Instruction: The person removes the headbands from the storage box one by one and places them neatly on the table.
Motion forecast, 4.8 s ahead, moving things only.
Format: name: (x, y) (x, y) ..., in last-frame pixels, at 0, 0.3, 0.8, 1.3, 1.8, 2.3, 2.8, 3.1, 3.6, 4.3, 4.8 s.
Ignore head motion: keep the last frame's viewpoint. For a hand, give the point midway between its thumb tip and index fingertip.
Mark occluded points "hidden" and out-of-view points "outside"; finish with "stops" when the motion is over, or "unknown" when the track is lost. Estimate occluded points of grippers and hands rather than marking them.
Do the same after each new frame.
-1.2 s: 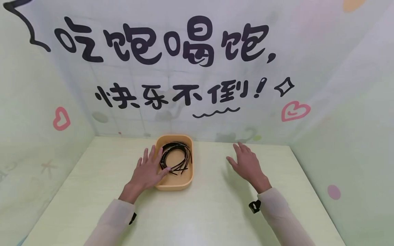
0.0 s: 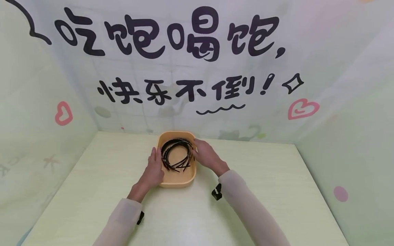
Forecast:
black toothed headband: hidden hidden hidden (175, 157) (176, 158) (180, 157) (187, 153) (186, 153) (185, 150) (185, 144) (189, 140)
right hand: (186, 146) (183, 150) (181, 149) (181, 153) (181, 152) (187, 148) (193, 146) (193, 146) (190, 144) (191, 141) (197, 138)

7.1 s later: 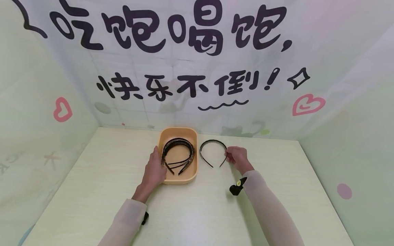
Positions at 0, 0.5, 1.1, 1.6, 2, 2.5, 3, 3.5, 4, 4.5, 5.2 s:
black toothed headband: hidden hidden hidden hidden hidden hidden (174, 153) (173, 152) (178, 146) (186, 144) (207, 143)
right hand: (220, 150) (222, 150) (223, 148) (199, 142) (183, 148) (177, 149) (179, 146) (178, 147) (184, 143) (194, 139) (215, 136)

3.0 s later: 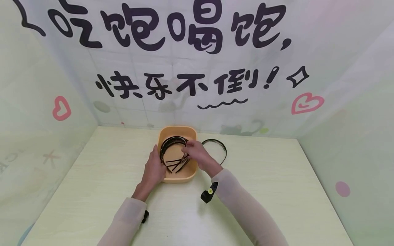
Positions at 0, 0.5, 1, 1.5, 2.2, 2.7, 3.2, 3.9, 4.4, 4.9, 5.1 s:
black toothed headband: (174, 152) (173, 150) (178, 145) (186, 143) (207, 141) (220, 144) (230, 147) (240, 149) (241, 150) stops
right hand: (178, 145) (178, 146) (184, 142) (193, 137) (214, 135) (226, 138) (236, 141) (246, 144) (247, 146) stops

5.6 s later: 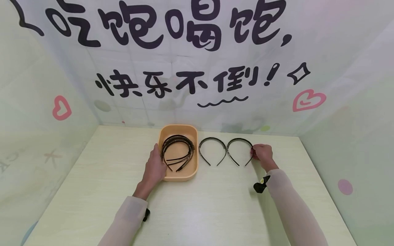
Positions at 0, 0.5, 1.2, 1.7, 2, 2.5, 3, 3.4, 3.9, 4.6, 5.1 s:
wide black toothed headband: hidden hidden hidden hidden hidden hidden hidden hidden (175, 149) (175, 149) (184, 141)
right hand: (248, 146) (248, 147) (249, 147) (248, 142) (232, 138) (200, 139) (185, 145) (179, 144) (181, 142) (182, 144) (191, 140)

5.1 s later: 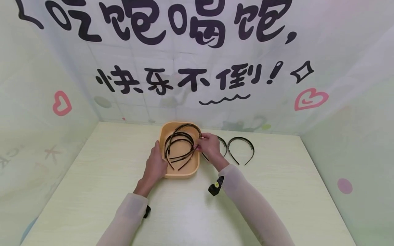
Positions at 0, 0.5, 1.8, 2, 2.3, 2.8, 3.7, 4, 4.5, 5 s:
wide black toothed headband: (185, 139) (196, 139) (239, 140) (245, 141) (253, 144) (262, 146) (271, 151) stops
right hand: (192, 138) (205, 134) (246, 136) (251, 138) (259, 141) (268, 143) (278, 147) (276, 146) stops

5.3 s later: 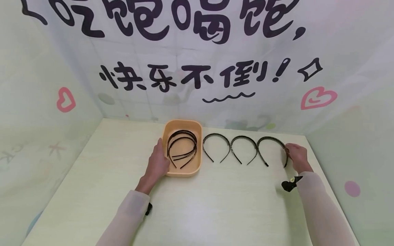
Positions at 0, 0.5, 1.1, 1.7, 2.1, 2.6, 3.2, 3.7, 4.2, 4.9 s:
right hand: (281, 144) (280, 142) (243, 145) (213, 145) (192, 146) (176, 149) (179, 145) (182, 144) (185, 145) (193, 144)

